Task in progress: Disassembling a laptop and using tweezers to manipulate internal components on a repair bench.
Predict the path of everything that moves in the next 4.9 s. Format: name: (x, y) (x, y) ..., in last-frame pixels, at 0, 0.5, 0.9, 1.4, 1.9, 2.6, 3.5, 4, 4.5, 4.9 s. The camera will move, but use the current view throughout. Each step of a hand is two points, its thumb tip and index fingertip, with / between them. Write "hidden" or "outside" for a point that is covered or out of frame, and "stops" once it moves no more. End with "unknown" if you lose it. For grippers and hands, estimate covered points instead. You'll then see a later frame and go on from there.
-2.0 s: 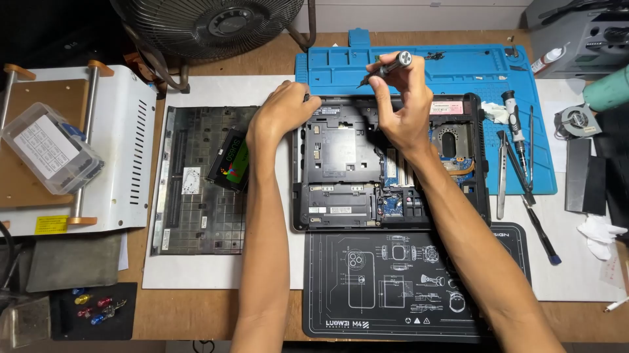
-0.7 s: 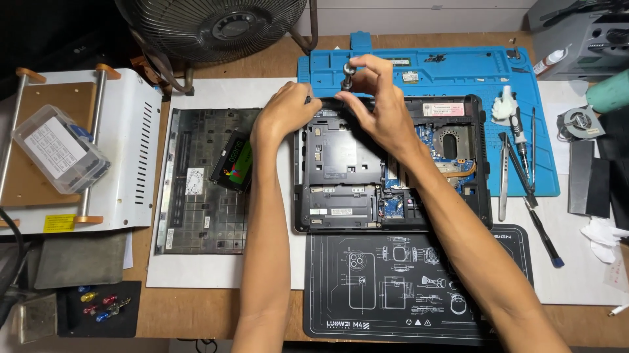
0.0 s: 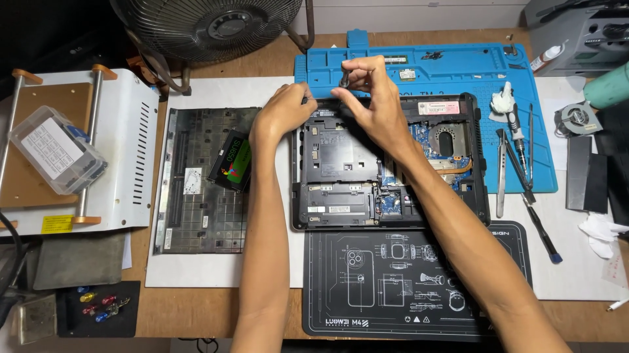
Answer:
black precision screwdriver with silver cap: (345, 79) (340, 81) (341, 81) (340, 80) (341, 80) (339, 82) (343, 78) (362, 61) (390, 52) (394, 49)
right hand: (334, 91)/(348, 65) (330, 96)/(340, 66) (339, 91)/(345, 61) (336, 92)/(342, 60) (334, 93)/(343, 61) (332, 93)/(340, 63) (341, 91)/(344, 57) (353, 75)/(356, 53) (387, 59)/(386, 45) (392, 52)/(389, 44)

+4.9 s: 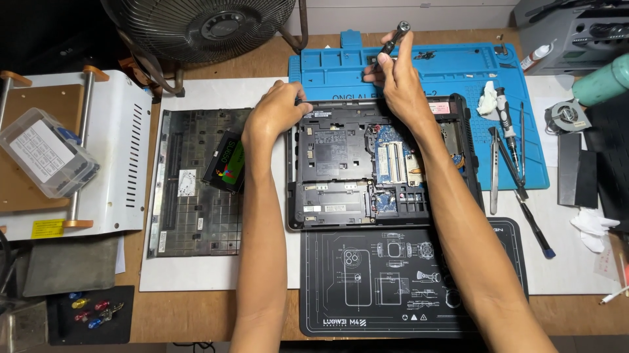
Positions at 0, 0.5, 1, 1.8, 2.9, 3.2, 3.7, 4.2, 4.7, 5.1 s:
black precision screwdriver with silver cap: (387, 48) (435, 41) (481, 89) (478, 103) stops
silver metal tweezers: (494, 176) (494, 176) (494, 176) (515, 164) (528, 138) (550, 161) (493, 206) (473, 214) stops
left hand: (309, 106)/(302, 103) (302, 104)/(295, 109) (301, 103)/(295, 102) (306, 103)/(297, 99) (329, 102)/(314, 94) (371, 120)/(365, 115) (373, 199)/(374, 198) (376, 208)/(371, 210) stops
right hand: (386, 51)/(382, 43) (430, 48)/(427, 35) (471, 99)/(482, 91) (494, 142)/(497, 140) (513, 135)/(530, 116) (551, 154)/(542, 134) (460, 180)/(454, 171) (443, 192)/(438, 182) stops

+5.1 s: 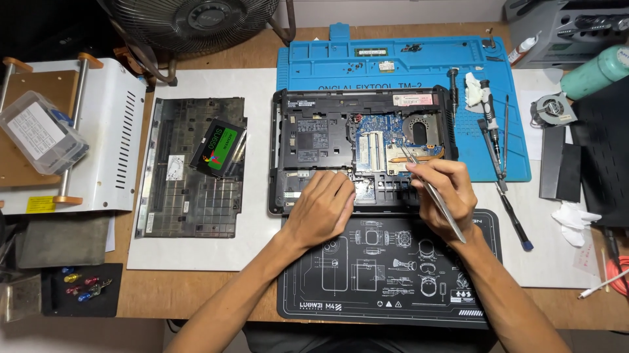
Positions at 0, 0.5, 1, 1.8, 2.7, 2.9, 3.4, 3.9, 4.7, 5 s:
silver metal tweezers: (432, 193) (428, 192) (429, 193) (429, 193) (414, 208) (404, 212) (396, 214) (397, 211) (411, 213) (422, 204)
left hand: (353, 194)/(350, 195) (354, 192)/(352, 193) (353, 191)/(350, 192) (353, 193)/(353, 191) (350, 191)/(349, 191) (347, 188)/(348, 188) (349, 193)/(348, 192) (349, 193)/(349, 190) (357, 194)/(355, 184) (356, 192)/(354, 183)
right hand: (416, 178)/(411, 166) (413, 178)/(408, 166) (412, 177)/(408, 166) (411, 177)/(408, 166) (386, 198)/(385, 194) (381, 202)/(379, 200) (374, 207)/(371, 207) (376, 203)/(373, 206) (383, 203)/(383, 204) (394, 193)/(394, 191)

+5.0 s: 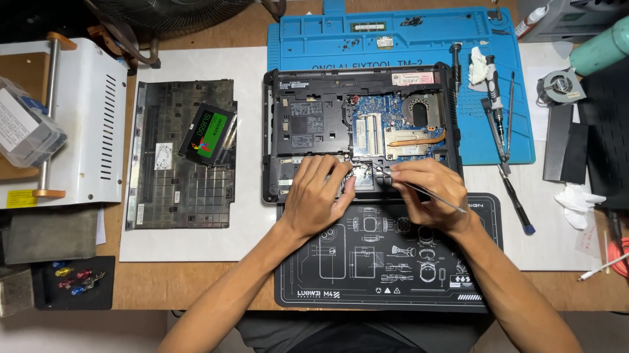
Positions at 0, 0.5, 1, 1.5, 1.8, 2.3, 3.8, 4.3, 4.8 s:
silver metal tweezers: (422, 190) (415, 189) (415, 192) (415, 191) (412, 188) (411, 193) (417, 191) (408, 196) (413, 200)
right hand: (392, 179)/(392, 177) (389, 180)/(388, 179) (388, 181)/(386, 182) (389, 179)/(389, 179) (388, 178)/(386, 180) (388, 179)/(383, 182) (390, 182)/(389, 181) (386, 181)/(381, 184) (382, 191)/(381, 190)

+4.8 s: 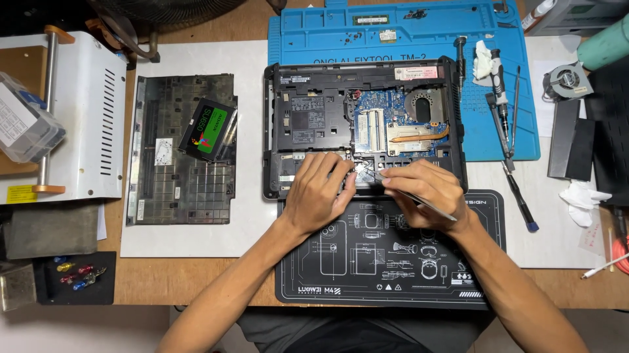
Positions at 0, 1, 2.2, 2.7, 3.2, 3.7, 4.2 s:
silver metal tweezers: (415, 197) (407, 190) (395, 200) (399, 189) (404, 184) (418, 179) (418, 179)
left hand: (354, 173)/(352, 167) (359, 175)/(356, 164) (344, 167)/(347, 153) (351, 162)/(348, 149) (359, 150)/(355, 145) (352, 150)/(335, 155) (356, 146)/(342, 152)
right hand: (384, 188)/(382, 187) (385, 179)/(380, 182) (385, 189)/(372, 194) (393, 183)/(375, 183) (396, 177)/(382, 175) (392, 166)/(391, 163) (395, 167)/(394, 163)

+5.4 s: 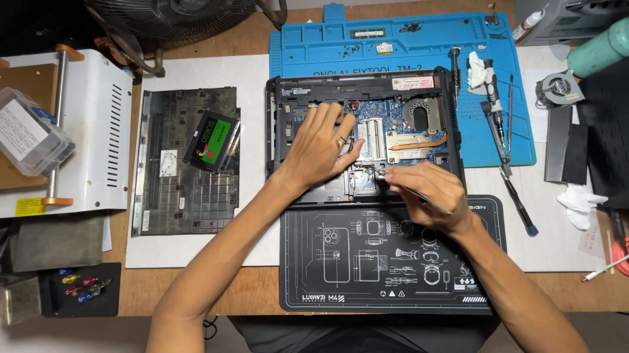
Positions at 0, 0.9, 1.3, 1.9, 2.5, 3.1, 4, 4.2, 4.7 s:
silver metal tweezers: (412, 192) (412, 202) (414, 198) (404, 182) (415, 108) (391, 85) (385, 95) stops
left hand: (361, 139)/(351, 129) (361, 139)/(353, 119) (356, 131)/(351, 117) (354, 131)/(350, 117) (357, 133)/(346, 114) stops
right hand: (391, 183)/(385, 182) (392, 194)/(386, 193) (392, 190)/(386, 186) (389, 177)/(383, 171) (405, 116)/(396, 104) (386, 96)/(378, 89) (380, 107)/(370, 100) (381, 107)/(373, 100) (382, 102)/(377, 94)

